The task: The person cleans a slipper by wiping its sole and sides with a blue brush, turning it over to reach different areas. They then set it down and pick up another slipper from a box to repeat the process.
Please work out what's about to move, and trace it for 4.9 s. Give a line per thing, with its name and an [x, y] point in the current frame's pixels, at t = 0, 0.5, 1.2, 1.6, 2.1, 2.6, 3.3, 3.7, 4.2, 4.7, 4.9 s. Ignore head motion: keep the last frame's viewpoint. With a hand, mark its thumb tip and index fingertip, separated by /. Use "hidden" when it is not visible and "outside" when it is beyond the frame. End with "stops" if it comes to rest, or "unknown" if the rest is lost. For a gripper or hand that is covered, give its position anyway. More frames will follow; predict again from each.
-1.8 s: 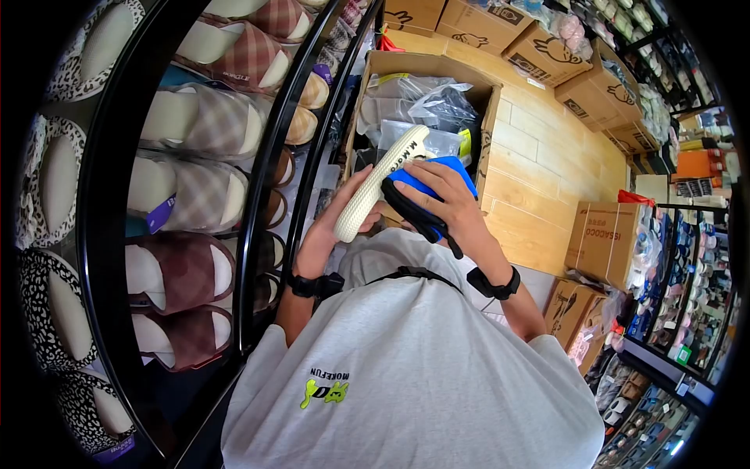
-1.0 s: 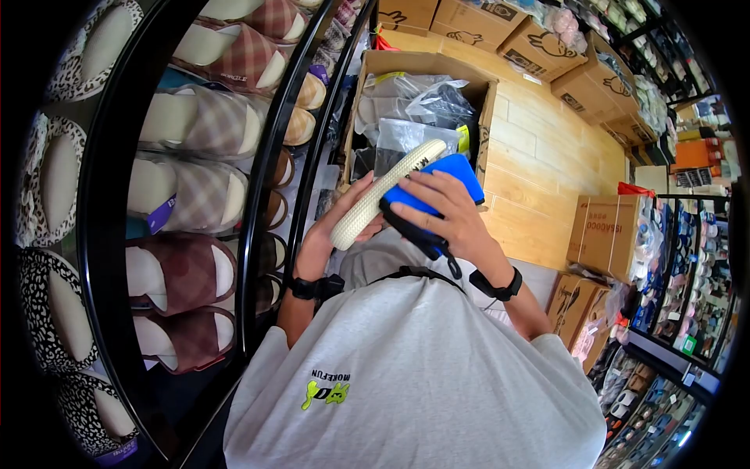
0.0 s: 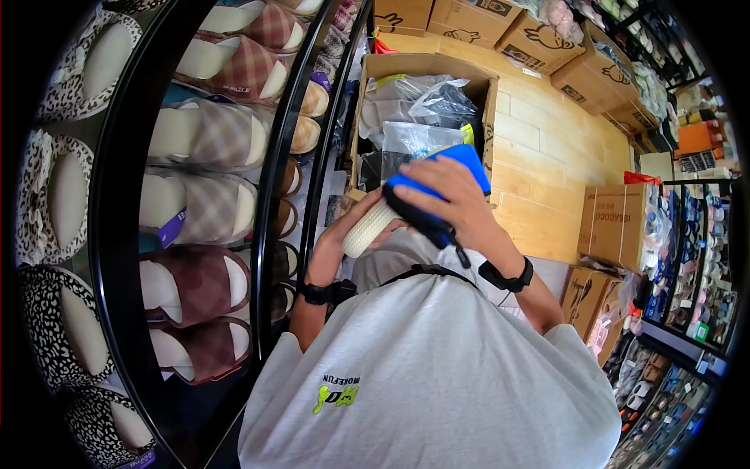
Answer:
cream slipper: [373, 223] [384, 222] [376, 232] [381, 226] [387, 220] [398, 216] [379, 229] [373, 225] [372, 226] [376, 219] [394, 201]
blue and black brush: [436, 191] [442, 182] [428, 193] [436, 186] [446, 182] [456, 179] [437, 190] [430, 186] [429, 189] [433, 196] [447, 184]
left hand: [375, 178]/[398, 211] [382, 183]/[399, 216] [366, 179]/[389, 191] [381, 172]/[404, 202] [381, 183]/[405, 205] [396, 178]/[418, 203] [380, 181]/[407, 191] [377, 178]/[402, 202] [375, 180]/[399, 200] [377, 175]/[398, 202] [380, 177]/[401, 203]
right hand: [421, 213]/[399, 183] [421, 205]/[402, 166] [408, 219]/[386, 188] [418, 206]/[397, 171] [435, 201]/[411, 173] [435, 198]/[422, 164] [429, 213]/[395, 187] [420, 206]/[388, 176] [419, 215]/[386, 190] [426, 219]/[395, 196] [429, 206]/[421, 164]

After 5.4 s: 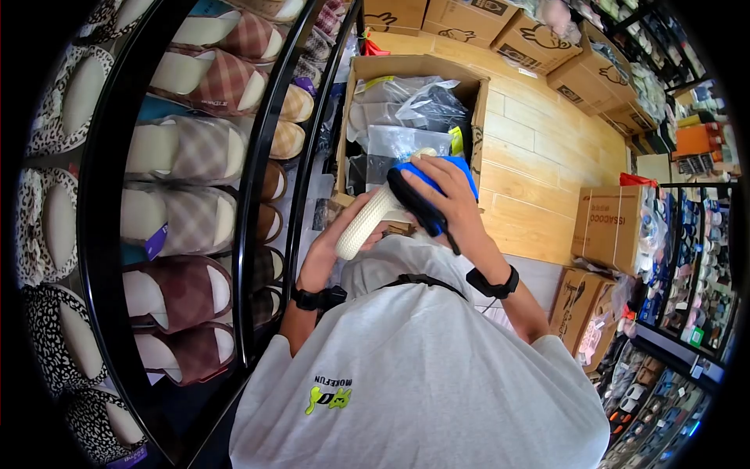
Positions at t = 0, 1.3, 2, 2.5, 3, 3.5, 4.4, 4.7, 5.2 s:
cream slipper: [379, 208] [364, 214] [375, 211] [375, 215] [365, 227] [360, 236] [360, 220] stops
blue and black brush: [432, 192] [416, 199] [426, 193] [432, 189] [425, 201] [417, 206] [416, 198] [409, 204] [411, 195]
left hand: [365, 184]/[390, 210] [353, 187]/[373, 217] [364, 185]/[388, 215] [361, 187]/[391, 213] [363, 191]/[389, 219] [362, 195]/[388, 220] [360, 190]/[382, 219] [353, 186]/[380, 208] [354, 184]/[366, 218]
right hand: [418, 207]/[403, 169] [401, 216]/[381, 185] [406, 208]/[395, 169] [413, 203]/[397, 169] [412, 214]/[391, 184] [409, 226]/[377, 204] [410, 217]/[381, 194] [402, 228]/[367, 210] [406, 217]/[374, 192]

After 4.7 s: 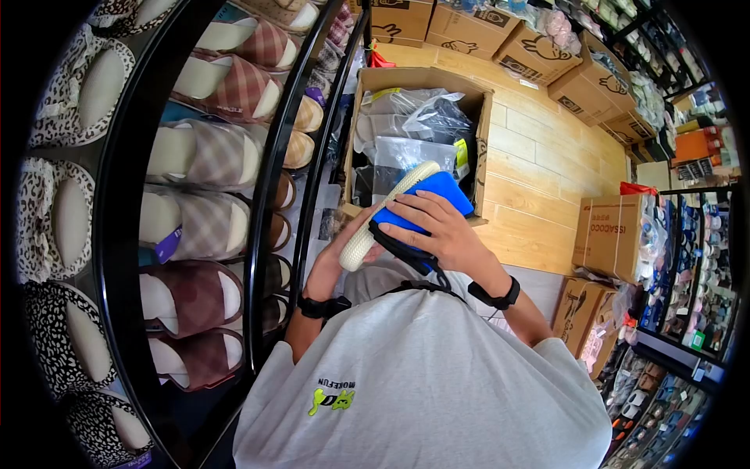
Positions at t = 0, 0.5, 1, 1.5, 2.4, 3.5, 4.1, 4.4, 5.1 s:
cream slipper: [368, 226] [368, 224] [366, 222] [365, 219] [362, 217] [374, 208] [388, 203] [382, 207] [378, 212]
blue and black brush: [421, 215] [423, 205] [419, 209] [419, 207] [414, 202] [422, 206] [442, 192] [436, 196] [430, 206]
left hand: [363, 196]/[390, 218] [364, 194]/[377, 227] [361, 193]/[376, 220] [361, 192]/[375, 219] [359, 189]/[380, 212] [371, 180]/[386, 211] [376, 181]/[393, 213] [377, 182]/[395, 213] [372, 187]/[391, 216]
right hand: [414, 238]/[381, 220] [418, 227]/[388, 202] [416, 229]/[382, 205] [413, 226]/[381, 203] [403, 228]/[375, 201] [401, 235]/[386, 200] [416, 207]/[413, 169] [421, 213]/[403, 183] [422, 224]/[393, 201]

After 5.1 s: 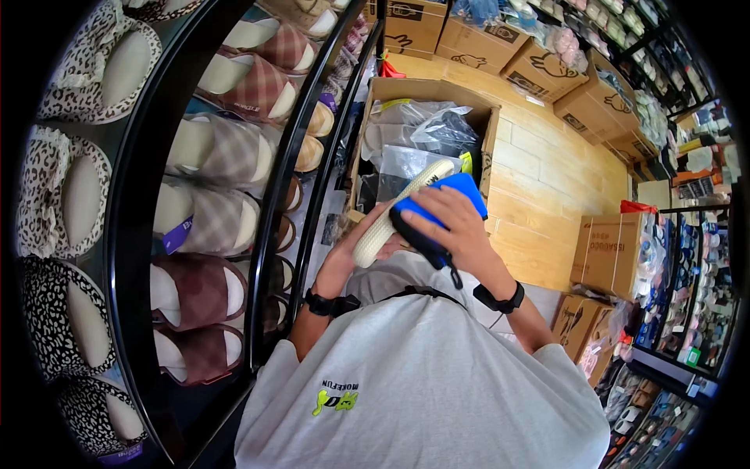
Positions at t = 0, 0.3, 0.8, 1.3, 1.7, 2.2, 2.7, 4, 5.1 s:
cream slipper: [384, 219] [381, 227] [379, 238] [383, 233] [390, 229] [381, 233] [377, 229] [384, 230] [387, 225]
blue and black brush: [438, 215] [437, 214] [438, 213] [438, 207] [443, 207] [439, 221] [431, 224] [440, 232] [444, 220]
left hand: [380, 194]/[397, 223] [374, 193]/[389, 229] [384, 202]/[399, 227] [381, 203]/[402, 228] [384, 199]/[396, 228] [378, 203]/[399, 230] [374, 203]/[394, 232] [376, 211]/[398, 235] [378, 205]/[403, 233]
right hand: [429, 232]/[403, 208] [424, 233]/[400, 205] [428, 230]/[402, 206] [424, 223]/[403, 192] [423, 224]/[413, 183] [425, 239]/[406, 208] [423, 246]/[395, 223] [430, 248]/[408, 220] [421, 238]/[411, 206]

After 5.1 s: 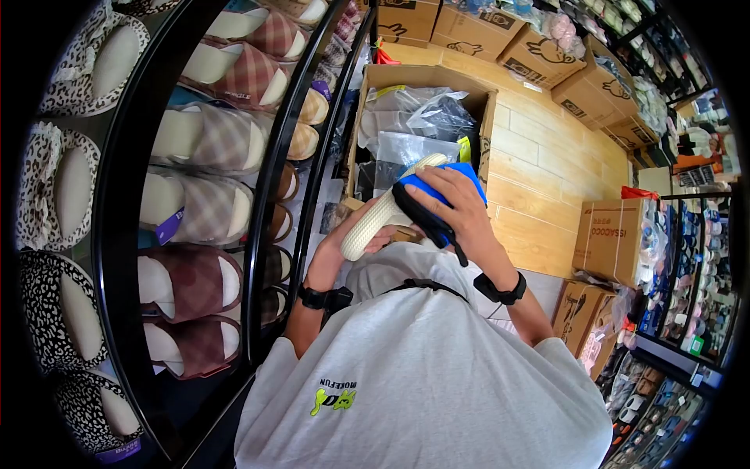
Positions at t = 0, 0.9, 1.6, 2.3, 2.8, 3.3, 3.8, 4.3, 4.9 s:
right hand: [418, 220]/[406, 187] [423, 209]/[407, 172] [417, 214]/[408, 176] [420, 219]/[404, 187] [417, 216]/[412, 180] [420, 220]/[401, 188] [422, 208]/[411, 169] [425, 211]/[407, 177] [426, 229]/[401, 201]

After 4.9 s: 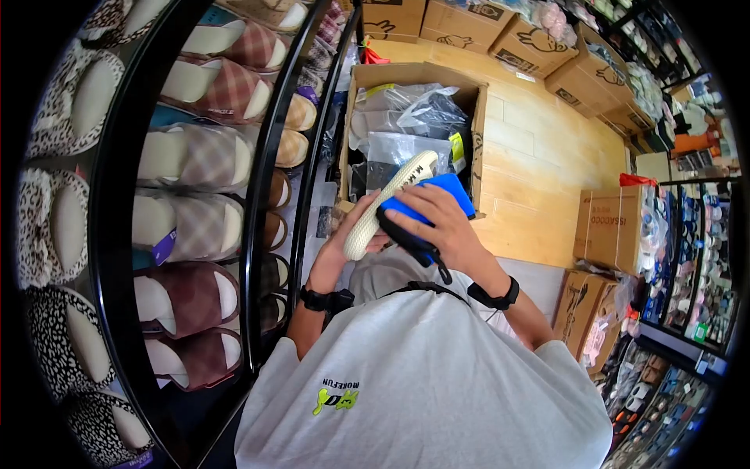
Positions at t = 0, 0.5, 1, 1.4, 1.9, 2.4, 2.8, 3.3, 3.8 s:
cream slipper: [380, 202] [406, 198] [416, 218] [415, 203] [404, 205] [403, 204] [407, 215] [395, 241] [403, 244]
blue and black brush: [425, 213] [451, 210] [479, 195] [483, 167] [473, 164] [476, 152] [464, 176] [461, 199] [470, 200]
left hand: [366, 182]/[391, 209] [395, 183]/[416, 206] [409, 188]/[426, 221] [396, 179]/[426, 210] [396, 172]/[417, 201] [398, 165]/[410, 203] [406, 195]/[415, 187] [390, 230]/[399, 211] [397, 224]/[409, 209]
right hand: [416, 234]/[389, 208] [433, 232]/[417, 202] [456, 219]/[451, 180] [460, 190]/[458, 146] [451, 185]/[445, 144] [449, 177]/[446, 139] [443, 201]/[433, 171] [445, 222]/[429, 197] [457, 222]/[437, 201]

